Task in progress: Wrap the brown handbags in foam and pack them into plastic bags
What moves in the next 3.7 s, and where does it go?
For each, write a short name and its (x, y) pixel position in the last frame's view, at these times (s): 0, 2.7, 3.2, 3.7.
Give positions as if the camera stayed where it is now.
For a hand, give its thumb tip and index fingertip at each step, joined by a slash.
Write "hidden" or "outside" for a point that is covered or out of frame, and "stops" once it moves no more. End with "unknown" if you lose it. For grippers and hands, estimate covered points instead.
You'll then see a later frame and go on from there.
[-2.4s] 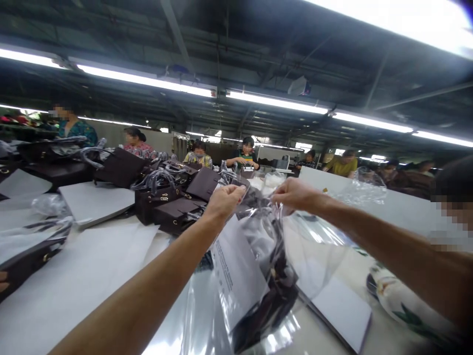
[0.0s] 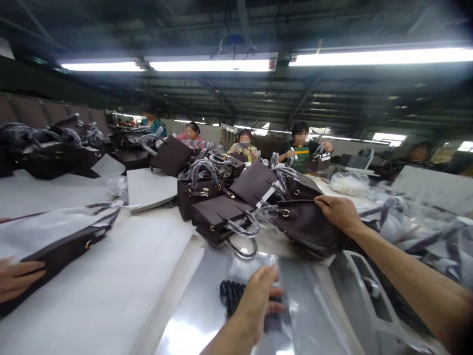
brown handbag: (307, 225) hidden (226, 203) (150, 215)
left hand: (275, 263)/(277, 270) (105, 234)/(121, 228) (80, 308)/(92, 306) outside

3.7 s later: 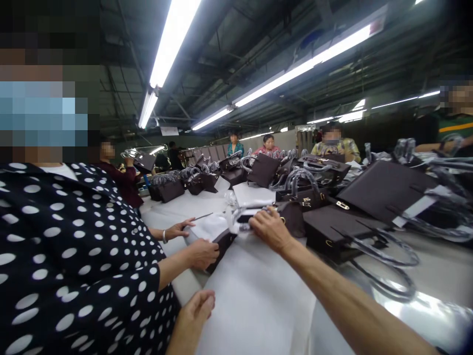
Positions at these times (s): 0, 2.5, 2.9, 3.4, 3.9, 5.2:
brown handbag: (279, 219) (277, 229) stops
foam-wrapped brown handbag: (211, 235) outside outside outside outside outside
left hand: (215, 299)/(215, 299) outside unknown

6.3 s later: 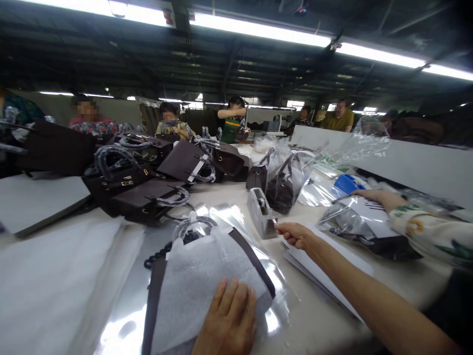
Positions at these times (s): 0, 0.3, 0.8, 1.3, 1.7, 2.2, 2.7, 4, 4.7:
foam-wrapped brown handbag: (207, 286) (205, 291) (203, 294) (201, 291) (200, 292) (204, 289) (205, 289) (205, 299) (212, 292)
piece of clear tape: (273, 226) (274, 233) (252, 290) (251, 291) (258, 295) hidden hidden hidden hidden
left hand: (250, 319)/(255, 296) (251, 319)/(256, 293) (246, 315)/(255, 296) (247, 314)/(255, 299) (247, 316)/(258, 293) (249, 316)/(259, 302) (259, 329)/(262, 320) (155, 339)/(157, 347) (157, 333)/(155, 325)
right hand: (276, 225)/(276, 228) (274, 226)/(273, 230) (256, 289)/(263, 293) (254, 295)/(258, 296) (257, 299)/(265, 278) (280, 313)/(285, 317) (258, 310)/(246, 277) (185, 332)/(153, 326) outside

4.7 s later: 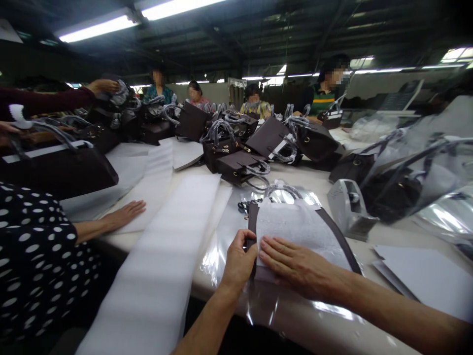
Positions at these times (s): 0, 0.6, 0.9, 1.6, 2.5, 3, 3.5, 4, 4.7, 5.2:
foam-wrapped brown handbag: (299, 242) (296, 240) (299, 236) (298, 235) hidden hidden hidden (284, 228) stops
piece of clear tape: hidden hidden hidden hidden hidden (368, 211) (358, 234) (274, 257) (276, 264) hidden
left hand: (256, 245)/(255, 240) (264, 269)/(272, 263) (263, 265)/(271, 258) (277, 263)/(282, 248) unknown
right hand: (276, 281)/(259, 258) (307, 273)/(307, 242) (303, 265)/(291, 253) (299, 289)/(291, 273) (384, 207)/(380, 207) (371, 205)/(370, 210) (367, 229)/(370, 236) (277, 250)/(286, 264) (280, 266)/(282, 269) (301, 281)/(297, 272)

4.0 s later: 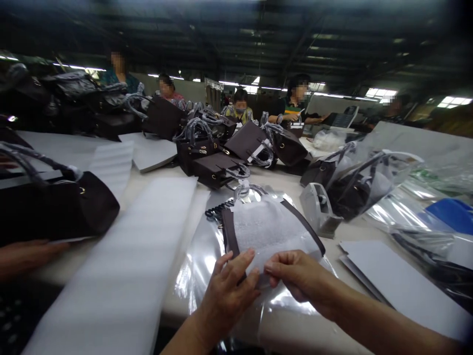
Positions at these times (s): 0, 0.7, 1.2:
left hand: (255, 286)/(258, 275) (258, 287)/(264, 277) (259, 281)/(269, 273)
right hand: (265, 264)/(274, 278) (268, 281)/(270, 285) (288, 293)/(284, 284)

